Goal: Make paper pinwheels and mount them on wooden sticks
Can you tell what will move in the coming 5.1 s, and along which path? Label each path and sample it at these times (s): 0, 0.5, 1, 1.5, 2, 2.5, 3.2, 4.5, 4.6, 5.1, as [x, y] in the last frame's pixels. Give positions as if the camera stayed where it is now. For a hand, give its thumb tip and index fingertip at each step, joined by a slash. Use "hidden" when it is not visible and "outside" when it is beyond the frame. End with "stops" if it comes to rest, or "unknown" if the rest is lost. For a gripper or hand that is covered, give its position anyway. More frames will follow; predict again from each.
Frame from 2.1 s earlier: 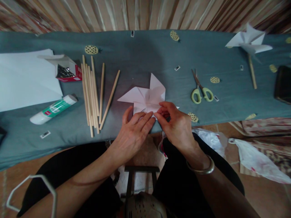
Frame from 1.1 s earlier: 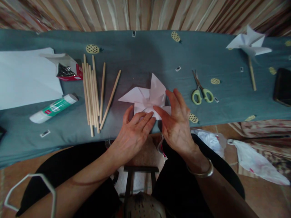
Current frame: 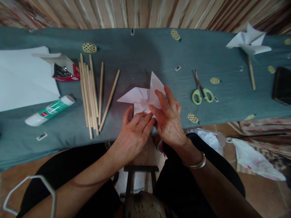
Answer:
wooden stick: [110, 100] [110, 100] [110, 100] [110, 100] [110, 100] [110, 100] [110, 100] [105, 98] [103, 98] [120, 103]
left hand: [150, 128]/[155, 120] [150, 129]/[156, 121] [149, 129]/[156, 120] [150, 129]/[155, 123] [134, 125]/[142, 119] [117, 118]/[125, 110] [72, 105]/[81, 95] [107, 109]/[107, 110] [105, 108]/[106, 110] [107, 129]/[111, 120]
right hand: [154, 113]/[144, 103] [161, 114]/[150, 107] [158, 114]/[146, 104] [153, 111]/[142, 103] [152, 110]/[138, 103] [164, 108]/[150, 101] [156, 110]/[145, 107] [154, 97]/[149, 99] [158, 99]/[152, 97] [137, 121]/[137, 111]

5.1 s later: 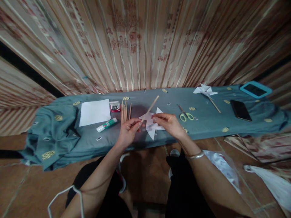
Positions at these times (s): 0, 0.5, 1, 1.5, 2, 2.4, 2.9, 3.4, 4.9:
wooden stick: [148, 112] [148, 125] [131, 121] [142, 129] [148, 140] [139, 131] [136, 131] [126, 126] [130, 130]
left hand: [143, 122]/[142, 122] [150, 128]/[149, 130] [134, 120]/[134, 120] [146, 127]/[147, 128] [155, 123]/[155, 125] [145, 120]/[145, 121] [141, 121]/[142, 119] [130, 118]/[131, 116] [136, 121]/[136, 119]
right hand: [153, 118]/[152, 119] [144, 117]/[145, 121] [157, 92]/[158, 94] [146, 112]/[145, 113] [164, 113]/[161, 114] [171, 113]/[170, 110] [160, 112]/[160, 109] [159, 116]/[163, 109] [157, 120]/[161, 108]

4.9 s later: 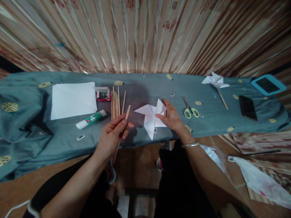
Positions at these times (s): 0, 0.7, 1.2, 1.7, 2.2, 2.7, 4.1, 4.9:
white paper pinwheel: [154, 116] [154, 117] [157, 108] stops
wooden stick: [121, 133] [127, 131] [125, 133] [115, 137] [109, 128] [106, 122] [97, 134] [141, 137]
left hand: [130, 121]/[130, 116] [135, 116]/[135, 112] [133, 117]/[132, 113] [123, 116]/[127, 113] [117, 116]/[122, 111] [113, 117]/[119, 111] [104, 111]/[111, 109] [154, 128]/[152, 128]
right hand: [156, 115]/[162, 100] [159, 112]/[164, 98] [162, 99]/[167, 91] [144, 107]/[141, 106] [114, 101]/[111, 101] [103, 96]/[102, 99] [108, 93]/[108, 96] [156, 126]/[153, 129]

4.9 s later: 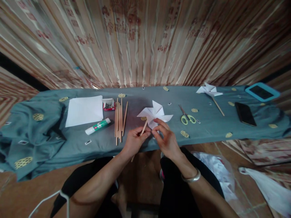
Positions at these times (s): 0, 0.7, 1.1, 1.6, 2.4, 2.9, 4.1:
white paper pinwheel: [154, 115] [154, 115] [154, 115] [154, 116] [155, 115] [155, 117] [161, 121]
wooden stick: [140, 139] [137, 130] [138, 127] [136, 116] stops
small metal thumbtack: hidden hidden [172, 121] [170, 120] [168, 119] hidden [163, 125]
left hand: [152, 132]/[150, 133] [142, 122]/[141, 117] [143, 123]/[138, 110] [149, 122]/[143, 116] [152, 122]/[146, 117] [156, 119]/[152, 117] [163, 125]/[161, 123]
right hand: [154, 131]/[152, 133] [162, 128]/[162, 129] [173, 121]/[172, 122] [168, 114]/[167, 115] [162, 119]/[162, 119] [162, 120]/[162, 121] [166, 127]/[164, 127]

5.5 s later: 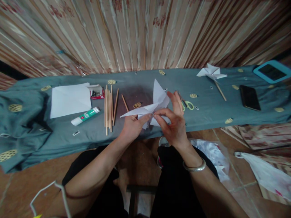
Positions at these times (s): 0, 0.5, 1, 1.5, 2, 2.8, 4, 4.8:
right hand: [156, 115]/[154, 116] [156, 115]/[154, 116] [156, 115]/[158, 111] [155, 115]/[178, 91] [156, 115]/[170, 93] [153, 115]/[160, 104] [153, 114]/[159, 106] [154, 115]/[159, 107]

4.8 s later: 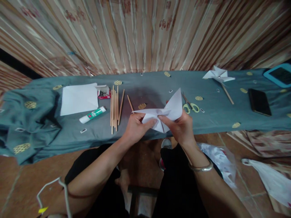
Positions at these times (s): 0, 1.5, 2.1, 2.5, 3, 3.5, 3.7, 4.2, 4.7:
white paper pinwheel: [158, 115] [159, 131] [167, 139] [167, 140] [166, 139] [159, 124] [158, 121] [151, 121] [144, 121]
wooden stick: [131, 105] [145, 117] [153, 127] [155, 128] [155, 128] hidden hidden hidden hidden
left hand: [158, 120]/[157, 119] [148, 122]/[148, 120] [150, 133]/[153, 132] [148, 133]/[151, 133] [149, 134]/[152, 132] [153, 131]/[152, 134] [152, 132]/[152, 133] [129, 115]/[144, 126] [144, 124]/[144, 123]
right hand: [159, 116]/[165, 108] [161, 131]/[167, 110] [168, 136]/[179, 112] [168, 136]/[179, 111] [168, 135]/[178, 110] [162, 124]/[166, 111] [160, 122]/[162, 111] [152, 122]/[155, 111] [144, 124]/[147, 114]

